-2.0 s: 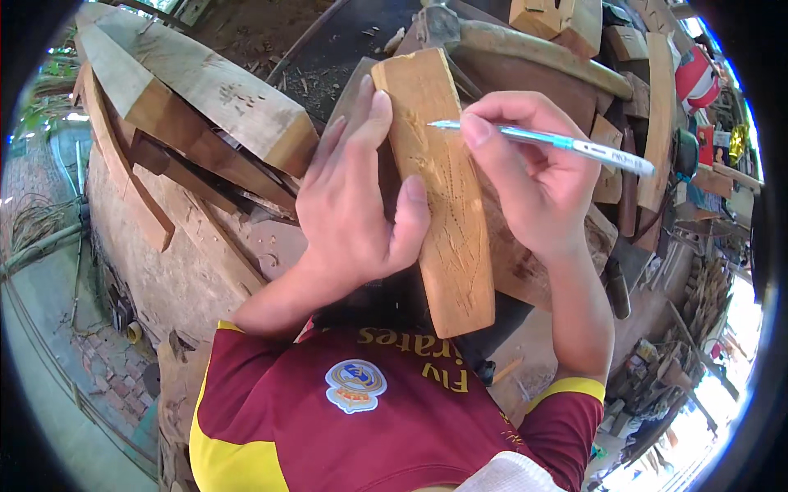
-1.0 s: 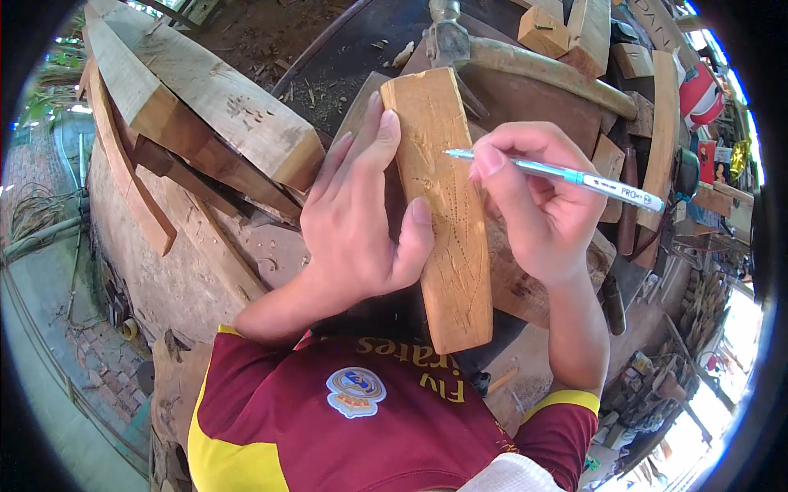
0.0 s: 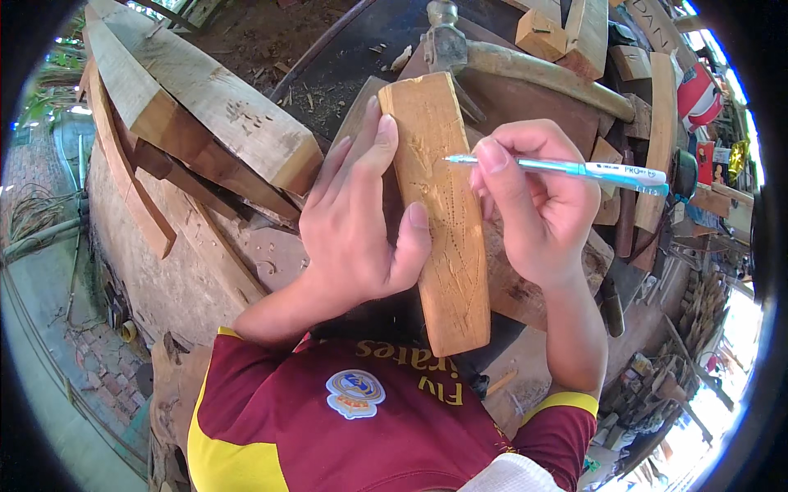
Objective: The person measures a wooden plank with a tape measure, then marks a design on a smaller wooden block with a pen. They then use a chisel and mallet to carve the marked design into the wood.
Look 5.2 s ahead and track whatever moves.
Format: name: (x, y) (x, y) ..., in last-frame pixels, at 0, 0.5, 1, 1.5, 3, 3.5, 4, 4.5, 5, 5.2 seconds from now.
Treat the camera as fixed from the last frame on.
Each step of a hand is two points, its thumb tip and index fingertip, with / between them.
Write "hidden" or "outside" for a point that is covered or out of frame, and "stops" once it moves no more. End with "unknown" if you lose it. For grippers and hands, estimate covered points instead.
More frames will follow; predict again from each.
right hand: (480, 156)/(480, 157) (465, 179)/(474, 191) (470, 160)/(475, 166) (462, 157)/(469, 158) (461, 170)/(466, 174) (468, 150)/(472, 155) (457, 163)/(462, 166) (455, 162)/(461, 166) (467, 153)/(472, 158) (464, 152)/(469, 157)

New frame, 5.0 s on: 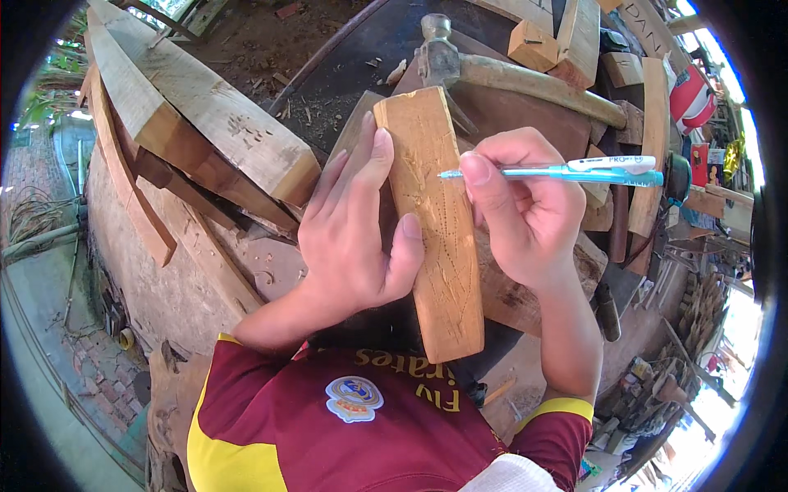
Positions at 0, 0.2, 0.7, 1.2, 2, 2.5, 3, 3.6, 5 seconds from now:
light blue and white pen: (552, 172) (548, 172) (556, 171) (564, 171) (551, 186) (545, 187) (537, 198) (535, 199) (569, 175)
right hand: (460, 165)/(465, 170) (457, 164)/(462, 168) (465, 160)/(471, 167) (472, 160)/(481, 173) (455, 176)/(462, 170) (444, 181)/(453, 178) (435, 197)/(448, 190) (436, 209)/(448, 204) (480, 166)/(492, 182)

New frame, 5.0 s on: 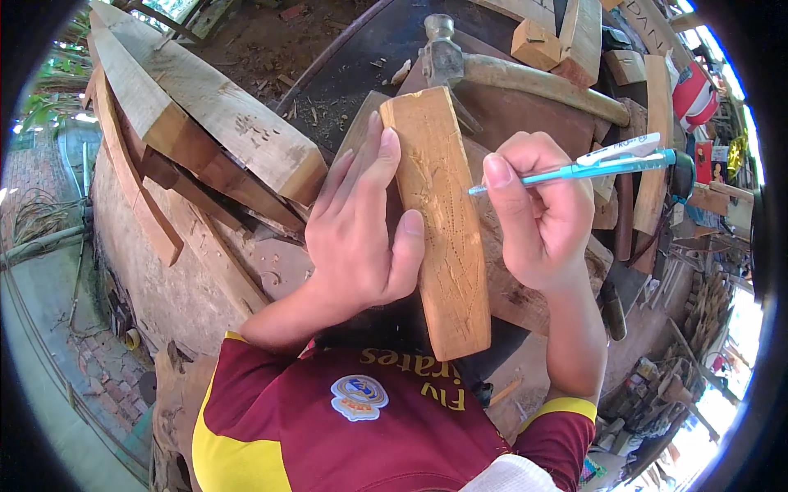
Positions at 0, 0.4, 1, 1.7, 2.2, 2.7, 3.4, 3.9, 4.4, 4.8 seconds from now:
light blue and white pen: (573, 172) (572, 177) (571, 183) (547, 195) (551, 194) (556, 189) (554, 176) (548, 184) (546, 190) (542, 204)
right hand: (485, 164)/(497, 180) (484, 171)/(498, 189) (481, 180)/(491, 199) (446, 203)/(462, 205) (452, 201)/(468, 208) (460, 196)/(476, 209) (470, 168)/(473, 169) (459, 176)/(464, 173) (453, 182)/(459, 182) (447, 187)/(460, 181)

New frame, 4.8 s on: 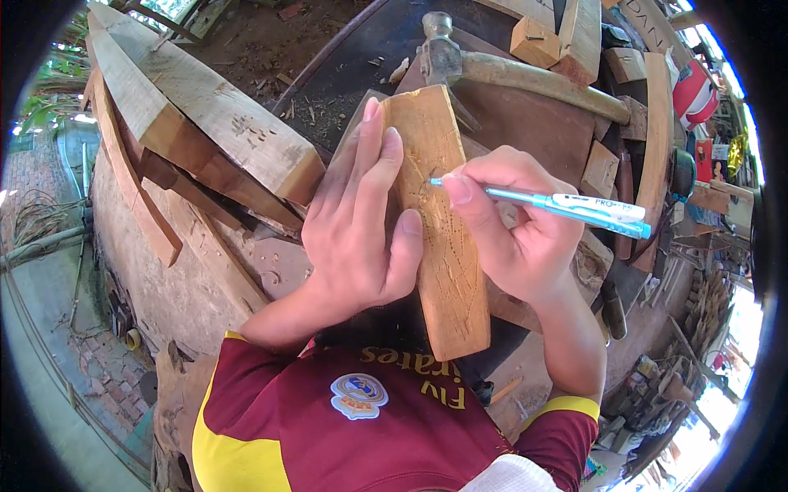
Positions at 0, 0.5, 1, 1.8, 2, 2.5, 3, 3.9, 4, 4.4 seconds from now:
light blue and white pen: (542, 203) (543, 210) (540, 201) (547, 196) (549, 193) (561, 170) (563, 174) (567, 187) (571, 187) (582, 175)
small golden-brown wooden block: (443, 224) (444, 224) (445, 223) (443, 225) (442, 224) (443, 224) (443, 224) (424, 246) (423, 246) (427, 233)
left hand: (404, 209)/(387, 130) (405, 210)/(388, 132) (407, 208)/(387, 130) (402, 208)/(387, 131) (402, 208)/(387, 131) (405, 210)/(388, 131) (404, 208)/(388, 131) (421, 273)/(416, 143) (418, 277)/(424, 146) (427, 277)/(450, 140)
right hand: (445, 186)/(458, 180) (444, 188)/(460, 182) (443, 195)/(453, 190) (445, 210)/(460, 205) (454, 203)/(467, 209) (478, 161)/(481, 166) (472, 165)/(476, 166) (502, 142)/(495, 123) (503, 143)/(499, 127) (476, 170)/(492, 192)

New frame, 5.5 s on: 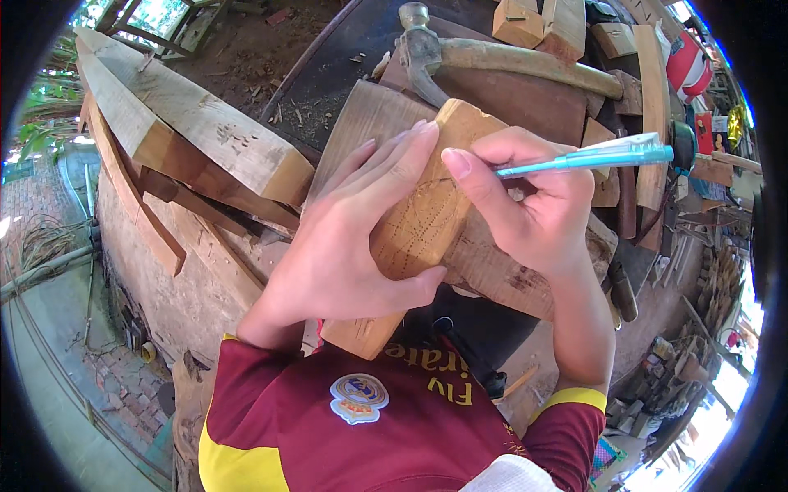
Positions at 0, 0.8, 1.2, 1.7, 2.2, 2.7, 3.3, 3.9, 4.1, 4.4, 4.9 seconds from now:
light blue and white pen: (564, 162) (565, 165) (569, 167) (563, 176) (560, 178) (557, 174) (525, 213) (525, 214) (533, 201) stops
small golden-brown wooden block: (416, 226) (416, 226) (416, 226) (416, 227) (417, 225) (406, 218) (395, 217) stops
right hand: (452, 162)/(467, 172) (457, 169)/(468, 181) (458, 171)/(469, 183) (457, 174)/(474, 194) (456, 179)/(473, 198) (466, 170)/(479, 175) (419, 213)/(437, 213) (421, 213)/(439, 213) (429, 203)/(447, 203) (433, 196)/(451, 202) (433, 195)/(451, 198)

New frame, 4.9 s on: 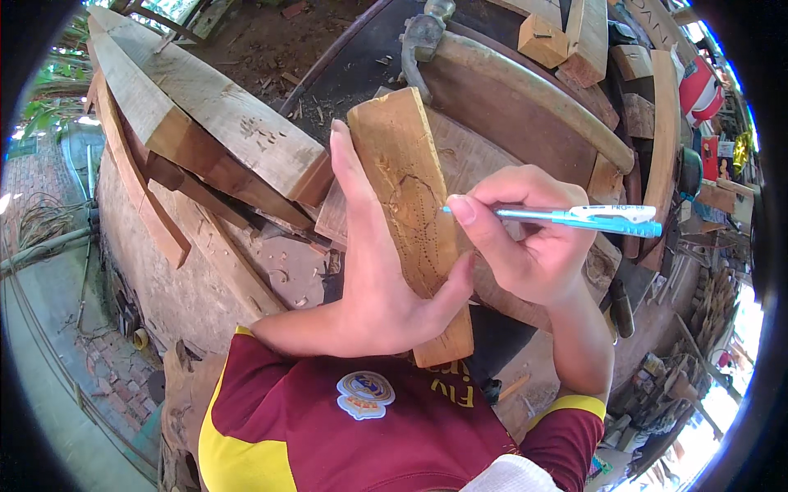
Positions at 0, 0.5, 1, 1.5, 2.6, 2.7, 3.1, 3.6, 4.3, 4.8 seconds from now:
light blue and white pen: (553, 216) (551, 213) (554, 217) (527, 224) (517, 230) (518, 237) (517, 240) (518, 227) (530, 228) (576, 189)
right hand: (457, 209)/(474, 212) (456, 200)/(473, 203) (454, 207)/(473, 210) (453, 199)/(453, 184) (438, 204)/(444, 191) (436, 209)/(443, 194) (437, 205)/(443, 192) (431, 214)/(435, 201) (437, 221)/(442, 215) (489, 187)/(489, 185)

